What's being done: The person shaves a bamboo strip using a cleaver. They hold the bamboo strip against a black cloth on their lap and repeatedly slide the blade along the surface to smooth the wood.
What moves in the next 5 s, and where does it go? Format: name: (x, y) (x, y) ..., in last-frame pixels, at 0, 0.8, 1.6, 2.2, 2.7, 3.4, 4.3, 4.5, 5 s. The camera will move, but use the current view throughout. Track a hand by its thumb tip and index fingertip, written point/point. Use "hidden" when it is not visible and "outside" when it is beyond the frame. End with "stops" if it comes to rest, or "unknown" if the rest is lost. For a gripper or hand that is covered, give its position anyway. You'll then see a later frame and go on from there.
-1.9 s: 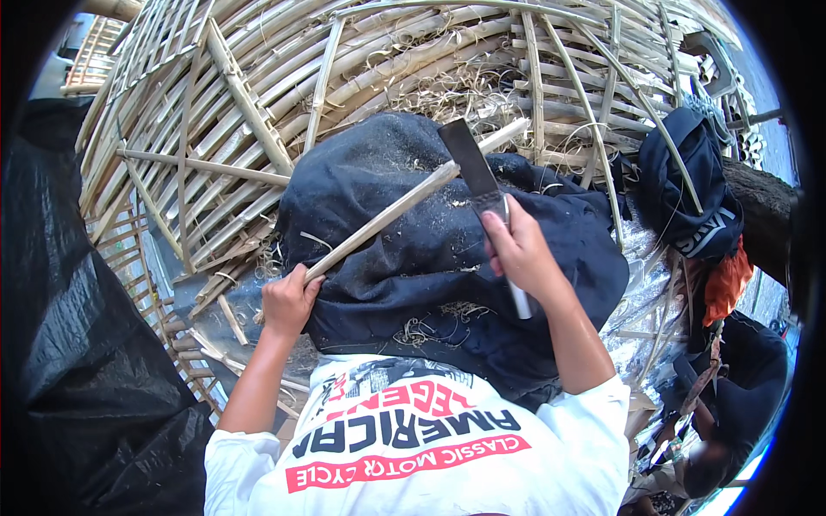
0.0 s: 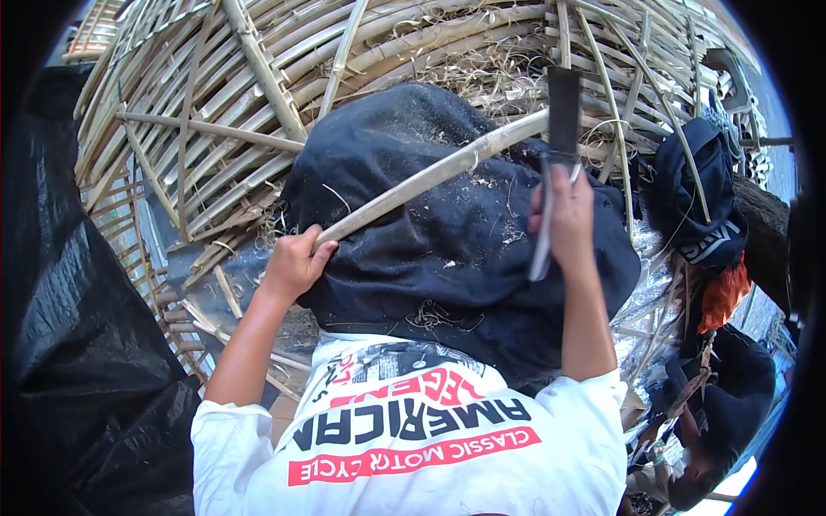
flat bamboo strip: (432, 177) (432, 173) (426, 174) (407, 182) (406, 184) (397, 178) (389, 161) (389, 162) (396, 162)
metal-handled cleaver: (561, 160) (510, 182) (550, 175) (534, 177) (498, 192) (518, 163) (505, 164) (487, 184) (558, 136)
left hand: (332, 244)/(315, 244) (329, 243)/(311, 249) (331, 250)/(310, 258) (317, 256)/(297, 265) (315, 255)/(293, 263) (307, 252)/(288, 261) (314, 251)/(297, 261) (311, 252)/(293, 261) (317, 253)/(299, 259)
right hand: (524, 181)/(522, 191) (504, 197)/(508, 205) (542, 187)/(532, 193) (527, 187)/(530, 196) (495, 204)/(504, 210) (516, 176)/(519, 186) (500, 176)/(499, 184) (479, 193)/(487, 197) (561, 146)/(544, 150)

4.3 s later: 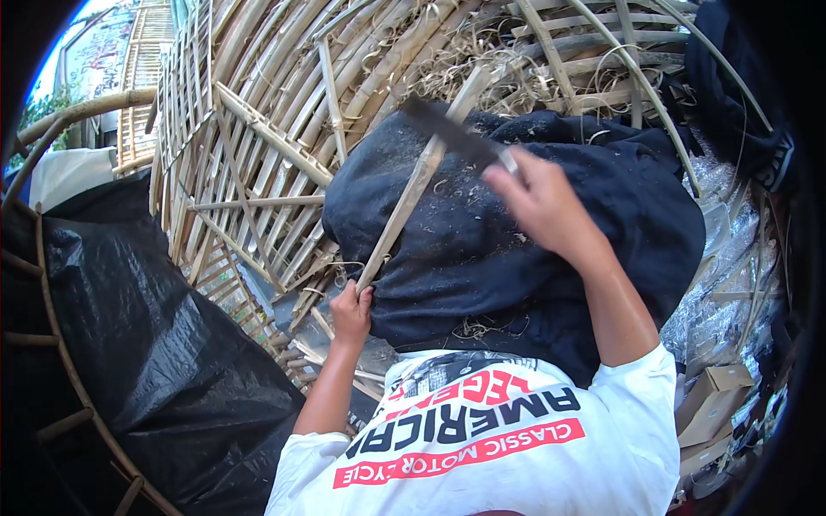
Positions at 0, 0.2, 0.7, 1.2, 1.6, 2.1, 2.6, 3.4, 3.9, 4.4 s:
flat bamboo strip: (418, 183) (420, 184) (426, 182) (428, 188) (427, 187) (433, 188) (437, 188) (419, 270) (440, 272) (430, 261)
metal-handled cleaver: (496, 159) (487, 186) (515, 112) (531, 110) (530, 115) (482, 153) (540, 64) (420, 228) (537, 49) (431, 206)
left hand: (371, 284)/(361, 294) (369, 285)/(358, 294) (375, 284)/(364, 291) (374, 286)/(365, 293) (373, 285)/(362, 293) (377, 286)/(364, 295) (378, 289)/(366, 296) (396, 363)/(394, 365) (411, 364)/(403, 359) (409, 353)/(404, 358)
right hand: (489, 176)/(502, 180) (478, 199)/(496, 198) (517, 123)/(510, 133) (533, 113)/(526, 134) (527, 127)/(531, 146) (484, 173)/(497, 134) (550, 89)/(559, 76) (412, 251)/(440, 218) (525, 64)/(565, 70) (418, 235)/(457, 198)

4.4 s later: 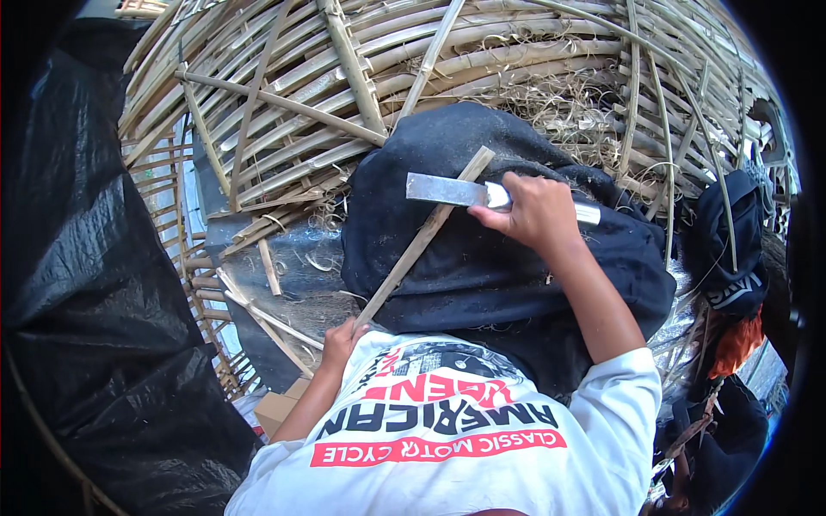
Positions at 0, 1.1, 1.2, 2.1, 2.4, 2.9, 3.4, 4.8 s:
metal-handled cleaver: (494, 195) (507, 184) (488, 208) (512, 176) (497, 189) (570, 151) (494, 223) (519, 234)
left hand: (369, 325)/(357, 328) (366, 317)/(356, 318) (367, 319)/(357, 319) (366, 318)/(357, 318) (366, 323)/(357, 324) (366, 325)/(356, 323) (356, 311)/(348, 332) (363, 309)/(350, 315)
right hand: (472, 214)/(516, 200) (484, 200)/(529, 193) (467, 218)/(513, 205) (486, 195)/(531, 188) (473, 210)/(517, 200) (544, 153)/(578, 168) (477, 241)/(515, 229) (514, 240)/(524, 246)

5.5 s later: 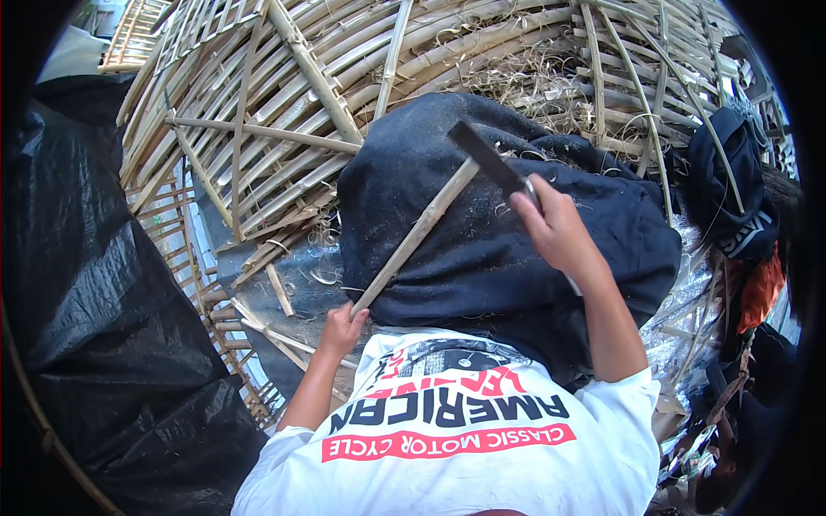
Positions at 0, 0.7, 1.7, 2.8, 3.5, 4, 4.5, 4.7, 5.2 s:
metal-handled cleaver: (520, 191) (525, 183) (498, 208) (495, 205) (478, 229) (501, 235) (529, 216) (519, 218) (516, 223)
left hand: (367, 309)/(356, 316) (365, 312)/(356, 320) (370, 311)/(357, 321) (375, 313)/(364, 322) (362, 307)/(350, 317) (362, 308)/(351, 315) (367, 305)/(352, 306) (369, 302)/(359, 299) (369, 300)/(360, 290)
right hand: (514, 199)/(526, 203) (520, 185)/(531, 188) (492, 213)/(510, 213) (481, 223)/(500, 222) (475, 239)/(488, 237) (490, 248)/(503, 248) (523, 222)/(528, 227) (511, 221)/(524, 219) (506, 226)/(519, 227)

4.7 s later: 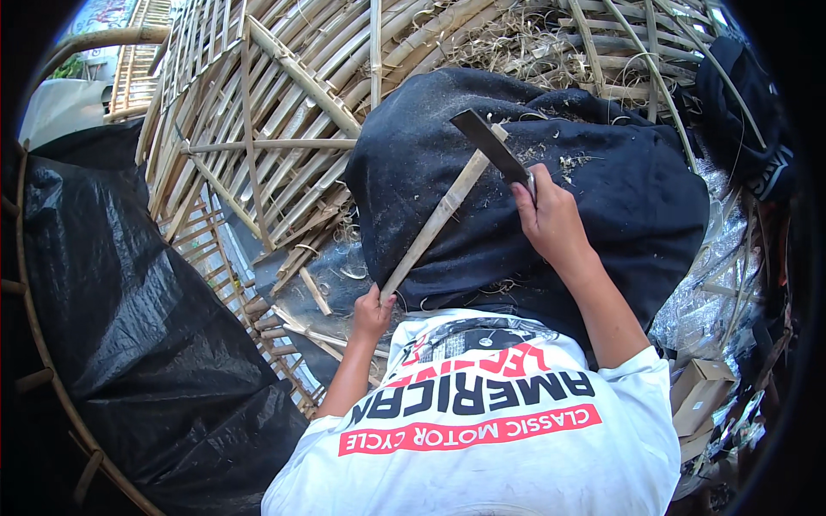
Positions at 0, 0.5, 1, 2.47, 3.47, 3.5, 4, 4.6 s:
flat bamboo strip: (443, 213) (445, 211) (445, 207) (443, 201) (446, 198) (446, 198) (445, 194) (438, 193)
metal-handled cleaver: (523, 182) (520, 188) (515, 178) (495, 187) (474, 229) (472, 230) (482, 213) (467, 237)
right hand: (513, 186)/(528, 182) (511, 192)/(525, 191) (505, 181)/(520, 182) (489, 190)/(508, 190) (471, 232)/(488, 221) (469, 238)/(486, 225) (472, 223)/(491, 219) (460, 247)/(477, 238)

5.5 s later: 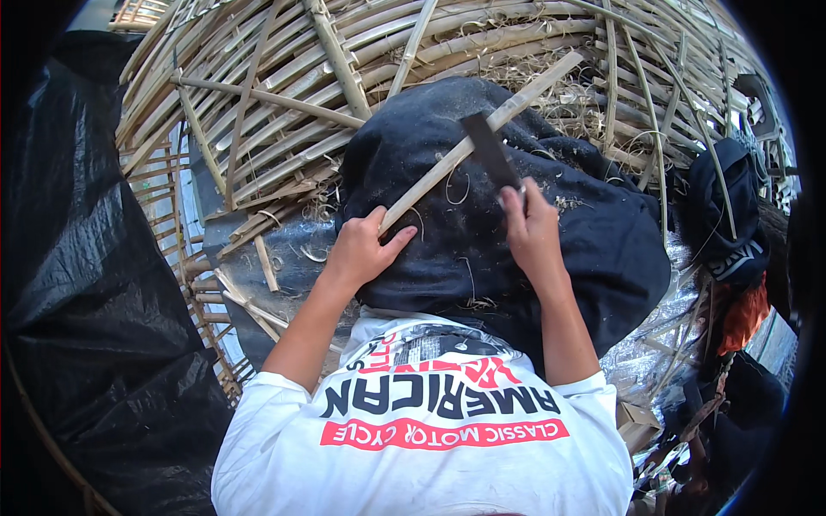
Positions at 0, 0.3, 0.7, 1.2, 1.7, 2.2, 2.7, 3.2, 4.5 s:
flat bamboo strip: (474, 143) (476, 136) (472, 145) (473, 143) (474, 140) (293, 101) (381, 151) (421, 224) (517, 214)
metal-handled cleaver: (510, 191) (527, 176) (506, 176) (489, 172) (493, 194) (567, 231) (583, 254) (619, 257) (652, 214)
left hand: (414, 228)/(385, 228) (417, 227)/(385, 227) (414, 227)/(384, 225) (418, 226)/(386, 225) (414, 226)/(388, 226) (279, 126)/(347, 153) (393, 163)/(445, 156) (503, 228)/(513, 223) (391, 260)/(364, 242)
right hand: (501, 195)/(510, 202) (518, 175)/(527, 185) (501, 178)/(510, 186) (483, 178)/(497, 184) (481, 200)/(496, 201) (547, 227)/(549, 231) (583, 261)/(567, 242) (605, 240)/(609, 235) (637, 193)/(643, 196)

